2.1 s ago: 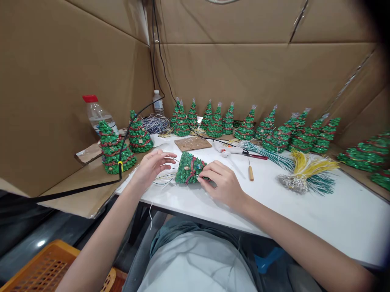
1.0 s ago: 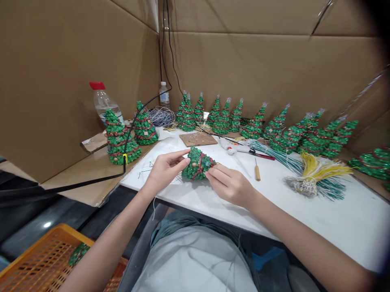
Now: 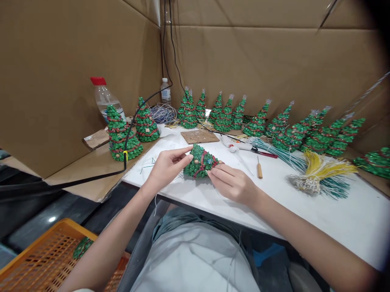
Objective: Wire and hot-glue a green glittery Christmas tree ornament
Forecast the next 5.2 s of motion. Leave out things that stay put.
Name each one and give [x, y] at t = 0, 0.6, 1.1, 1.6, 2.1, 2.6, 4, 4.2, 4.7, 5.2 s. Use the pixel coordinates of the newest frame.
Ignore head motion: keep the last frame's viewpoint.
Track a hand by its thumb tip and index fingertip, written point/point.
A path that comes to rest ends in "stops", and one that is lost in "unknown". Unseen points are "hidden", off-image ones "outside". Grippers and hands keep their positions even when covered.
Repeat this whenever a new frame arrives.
left hand: [193, 157]/[193, 147] [194, 158]/[195, 149] [183, 162]/[188, 159] [184, 161]/[185, 164] [184, 163]/[185, 169] [192, 156]/[180, 161] [183, 138]/[182, 155] [186, 138]/[182, 155] [182, 139]/[181, 155] [177, 142]/[179, 156]
right hand: [212, 177]/[211, 180] [213, 176]/[209, 179] [212, 173]/[210, 177] [211, 173]/[210, 178] [212, 172]/[210, 177] [211, 173]/[210, 177] [210, 173]/[209, 177] [212, 170]/[207, 162] [207, 170]/[201, 148] [205, 167]/[201, 149]

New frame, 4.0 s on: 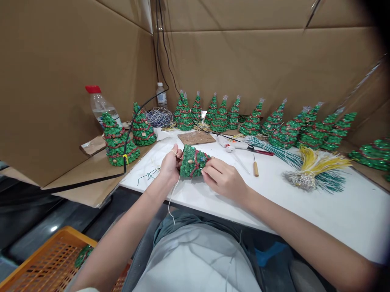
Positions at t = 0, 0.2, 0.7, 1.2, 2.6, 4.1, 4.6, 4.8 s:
left hand: [178, 141]/[177, 157] [181, 141]/[178, 158] [178, 142]/[177, 158] [172, 144]/[175, 159] [173, 146]/[175, 162] [170, 146]/[176, 163] [170, 147]/[174, 164] [169, 148]/[173, 164]
right hand: [205, 173]/[204, 178] [206, 171]/[202, 164] [202, 171]/[196, 150] [200, 169]/[196, 150] stops

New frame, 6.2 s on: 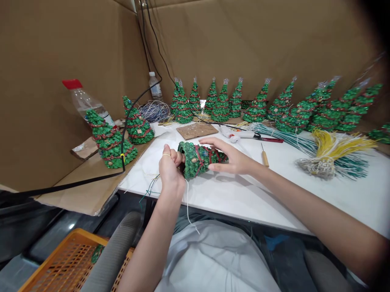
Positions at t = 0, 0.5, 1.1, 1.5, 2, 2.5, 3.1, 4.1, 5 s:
wooden-handled awl: [264, 157] [264, 157] [264, 157] [264, 157] [264, 157] [264, 157] [264, 157] [266, 154] [243, 173]
left hand: [166, 146]/[173, 163] [168, 146]/[174, 163] [166, 147]/[173, 164] [167, 147]/[174, 164] [167, 147]/[174, 164] [168, 148]/[175, 164] [168, 148]/[175, 164] [177, 146]/[174, 139] [194, 144]/[191, 137]
right hand: [209, 168]/[201, 146] [210, 167]/[209, 166] [211, 166]/[209, 169] [211, 166]/[209, 169] [210, 164]/[210, 169] [202, 171]/[210, 170] [199, 168]/[209, 172] [266, 159]/[264, 153] [254, 180]/[237, 172]

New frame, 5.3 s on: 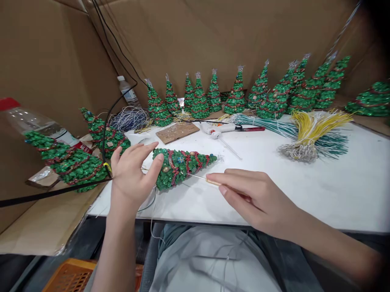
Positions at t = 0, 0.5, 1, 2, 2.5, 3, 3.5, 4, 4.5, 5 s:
wooden-handled awl: [213, 182] [213, 182] [212, 182] [211, 179] [213, 183] [209, 182] [205, 184] [200, 193] [196, 194] [202, 190]
left hand: [161, 155]/[161, 145] [167, 153]/[167, 146] [166, 154]/[168, 150] stops
right hand: [225, 189]/[207, 182] [223, 190]/[205, 182] [223, 190]/[206, 181] [211, 180]/[206, 188] [215, 184]/[206, 189] [215, 185]/[206, 187] [211, 187]/[204, 190] [212, 206]/[199, 192] [212, 213]/[199, 197] [210, 200]/[198, 192]

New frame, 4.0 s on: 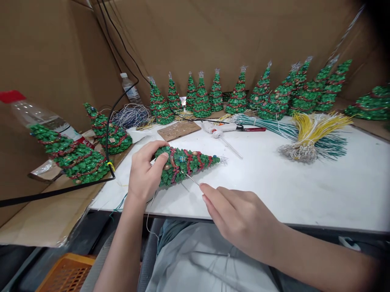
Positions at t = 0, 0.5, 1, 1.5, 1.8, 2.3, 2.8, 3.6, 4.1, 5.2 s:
wooden-handled awl: [202, 189] [198, 190] [204, 185] [197, 187] [197, 190] [201, 186] [249, 147] [234, 161] [215, 192] [202, 197]
left hand: [165, 153]/[170, 148] [165, 153]/[170, 148] [165, 153]/[171, 148] [165, 153]/[171, 148] [165, 153]/[171, 147] [165, 152]/[171, 147] [154, 148]/[166, 143] [170, 169]/[161, 145] [170, 161]/[162, 147] [171, 161]/[162, 150]
right hand: [213, 202]/[201, 188] [213, 209]/[200, 193] [212, 195]/[201, 187] [210, 205]/[199, 188] [212, 209]/[198, 193] [213, 203]/[202, 189] [259, 160]/[252, 152] [242, 164]/[232, 155] [219, 199]/[210, 181] [204, 207]/[197, 188]

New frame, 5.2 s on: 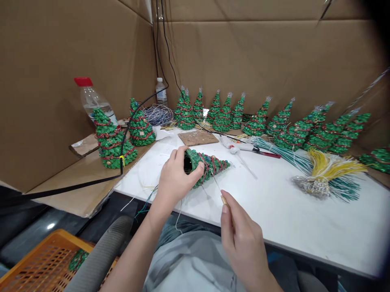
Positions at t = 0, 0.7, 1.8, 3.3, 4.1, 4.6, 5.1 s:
wooden-handled awl: [224, 201] [207, 218] [205, 213] [250, 178] [246, 176] [247, 180] [253, 190]
left hand: [200, 163]/[192, 151] [200, 163]/[192, 151] [201, 167]/[194, 152] [197, 166]/[195, 150] [197, 173]/[195, 151] [196, 173]/[195, 152] [193, 171]/[194, 146]
right hand: [225, 210]/[220, 192] [199, 217]/[201, 195] [202, 208]/[199, 202] [254, 182]/[239, 175] [253, 176]/[239, 179] [257, 180]/[242, 180] [258, 195]/[242, 188]

